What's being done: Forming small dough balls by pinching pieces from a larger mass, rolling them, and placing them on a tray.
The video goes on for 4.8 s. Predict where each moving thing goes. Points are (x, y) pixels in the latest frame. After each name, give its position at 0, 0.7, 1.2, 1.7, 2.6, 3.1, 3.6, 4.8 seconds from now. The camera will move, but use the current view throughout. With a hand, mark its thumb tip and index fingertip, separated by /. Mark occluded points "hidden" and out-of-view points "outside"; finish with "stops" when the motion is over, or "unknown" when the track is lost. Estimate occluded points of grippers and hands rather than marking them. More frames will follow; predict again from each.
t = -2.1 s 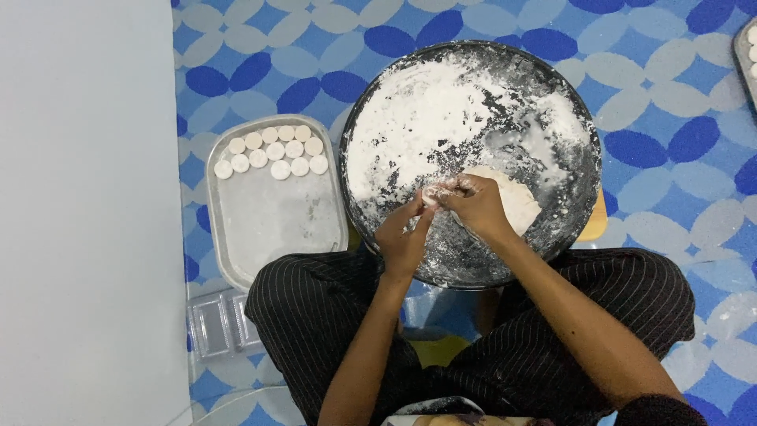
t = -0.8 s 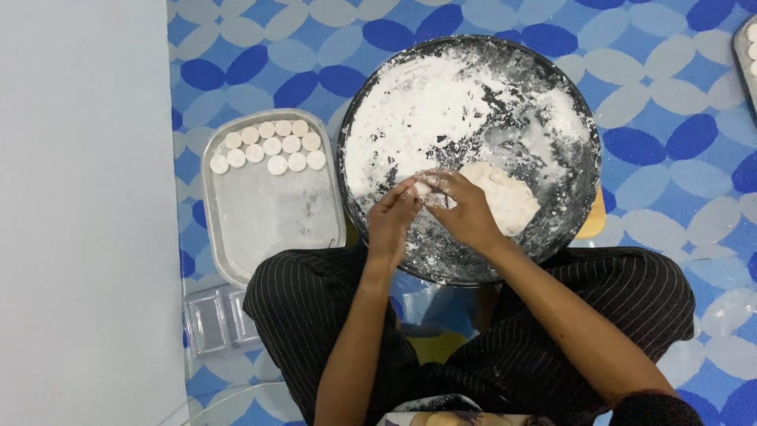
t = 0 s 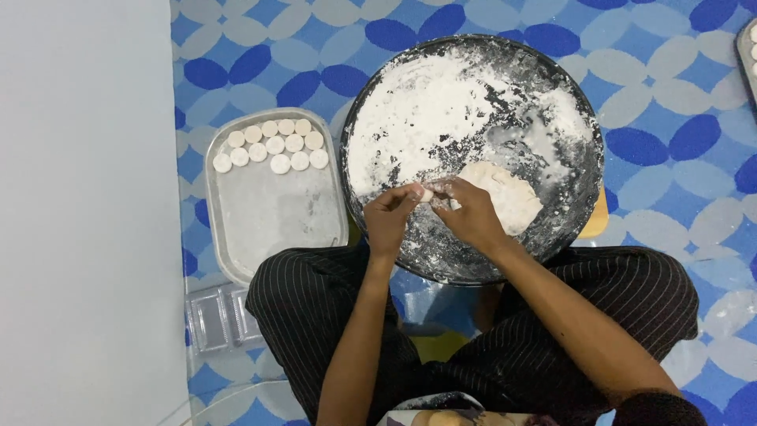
small white dough piece: (426, 194) (423, 185) (426, 186) (428, 187) (419, 183) (424, 186) (429, 175) (446, 117)
left hand: (418, 193)/(414, 185) (410, 190)/(413, 184) (420, 193)/(417, 181) (424, 196)/(415, 185) (421, 192)/(408, 177) (415, 197)/(410, 182) (422, 193)/(423, 170) (436, 232)/(430, 207)
right hand: (428, 203)/(428, 190) (434, 193)/(438, 177) (441, 187)/(444, 180) (433, 188)/(442, 184) (430, 202)/(424, 179) (432, 202)/(435, 186) (419, 188)/(430, 168) (446, 127)/(447, 114)

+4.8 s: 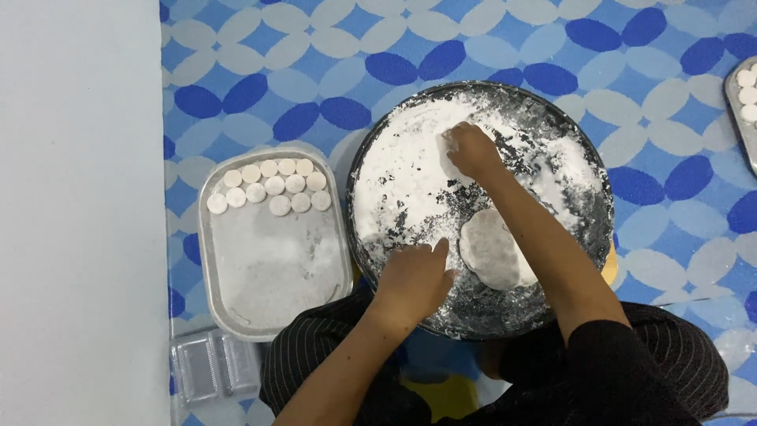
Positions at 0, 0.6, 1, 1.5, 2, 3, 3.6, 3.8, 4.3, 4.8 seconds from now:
small white dough piece: (448, 140) (447, 144) (451, 139) (443, 144) (443, 156) hidden (456, 141) (452, 142) (444, 161) (458, 151)
right hand: (449, 151)/(449, 136) (445, 153)/(446, 141) (449, 148)/(452, 134) (444, 153)/(442, 135) (441, 166)/(440, 148) (475, 149)/(474, 136) (455, 149)/(455, 134) (454, 151)/(450, 137) (446, 170)/(440, 154) (458, 154)/(454, 143)

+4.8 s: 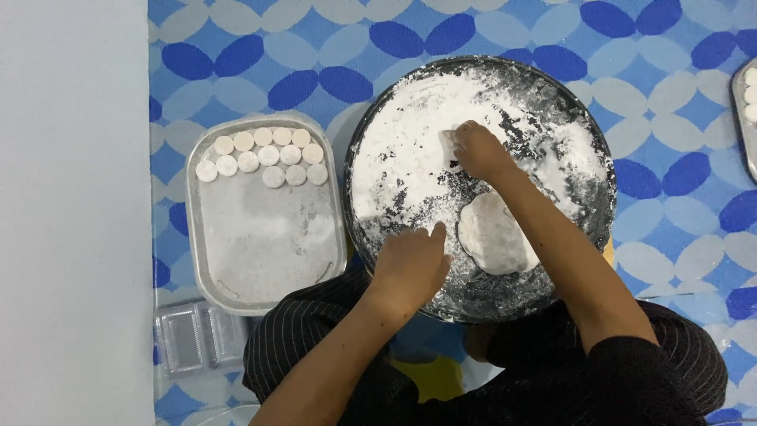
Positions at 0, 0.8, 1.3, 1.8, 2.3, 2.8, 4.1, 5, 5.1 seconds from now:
small white dough piece: (455, 141) (451, 136) (437, 146) (460, 199) (459, 203) (457, 204) (465, 204) (458, 205) (459, 205)
left hand: (444, 259)/(437, 229) (443, 257)/(436, 228) (428, 194)/(423, 183) (455, 213)/(449, 197) (452, 210)/(449, 197) (450, 208)/(449, 194) (466, 214)/(460, 193) (451, 203)/(450, 192) (451, 205)/(451, 194)
right hand: (455, 144)/(451, 132) (451, 146)/(450, 129) (445, 150)/(439, 133) (470, 206)/(468, 187) (473, 216)/(473, 204) (469, 215)/(471, 190) (477, 210)/(478, 198) (466, 212)/(472, 197) (471, 212)/(474, 201)

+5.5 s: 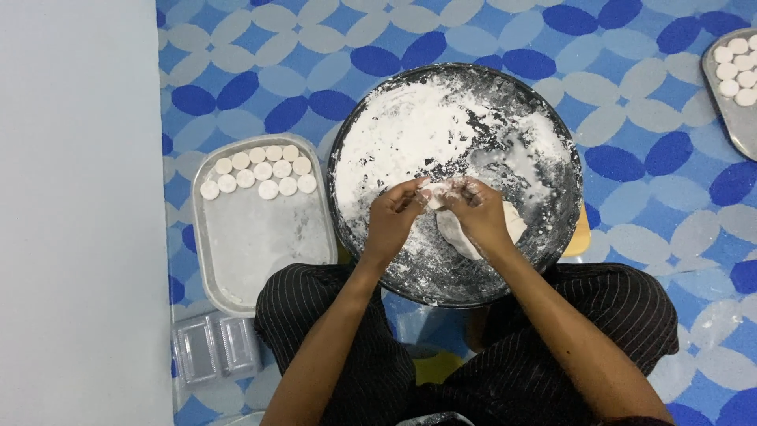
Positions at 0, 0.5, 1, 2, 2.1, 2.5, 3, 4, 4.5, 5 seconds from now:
right hand: (447, 200)/(448, 193) (442, 201)/(449, 190) (446, 196)/(451, 173) (438, 204)/(437, 187) (435, 203)/(432, 189) (447, 204)/(446, 192) (448, 198)/(448, 187) (439, 200)/(440, 180) (446, 191)/(455, 168) (445, 196)/(453, 177)

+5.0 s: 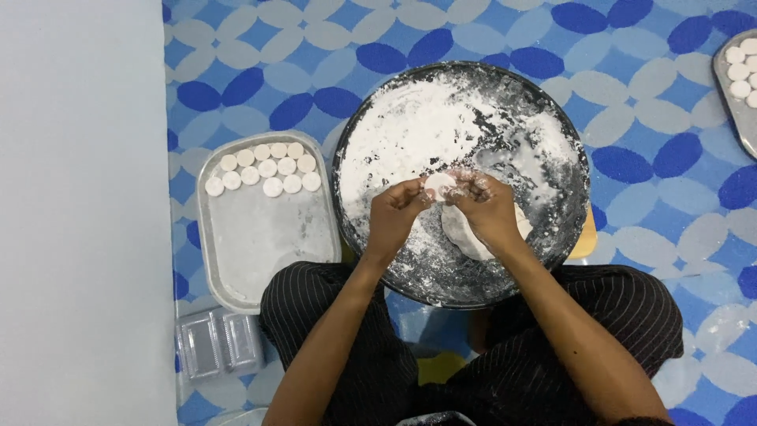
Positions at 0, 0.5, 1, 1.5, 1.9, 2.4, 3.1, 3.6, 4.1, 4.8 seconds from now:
right hand: (449, 194)/(456, 176) (454, 192)/(457, 177) (449, 191)/(459, 169) (449, 186)/(468, 148) (447, 200)/(448, 186) (447, 197)/(452, 178) (449, 194)/(455, 169) (442, 202)/(446, 177) (452, 197)/(452, 179) (453, 187)/(460, 162)

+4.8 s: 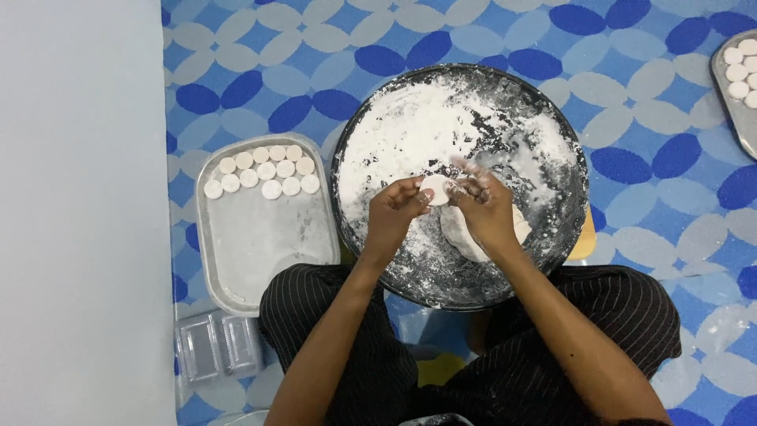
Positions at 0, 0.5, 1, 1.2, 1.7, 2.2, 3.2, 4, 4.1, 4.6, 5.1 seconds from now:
left hand: (431, 191)/(425, 181) (415, 184)/(420, 173) (420, 189)/(419, 180) (429, 191)/(421, 176) (423, 185)/(422, 177) (428, 191)/(426, 183) (422, 181)/(418, 169) (431, 182)/(418, 165) (432, 182)/(423, 166) (437, 186)/(435, 180) (431, 179)/(430, 171)
right hand: (453, 187)/(460, 162) (447, 188)/(451, 167) (438, 203)/(434, 180) (444, 198)/(442, 179) (452, 197)/(459, 182) (450, 199)/(452, 175) (456, 179)/(458, 146) (446, 202)/(444, 179) (444, 196)/(448, 175) (457, 182)/(463, 152) (452, 191)/(456, 170)

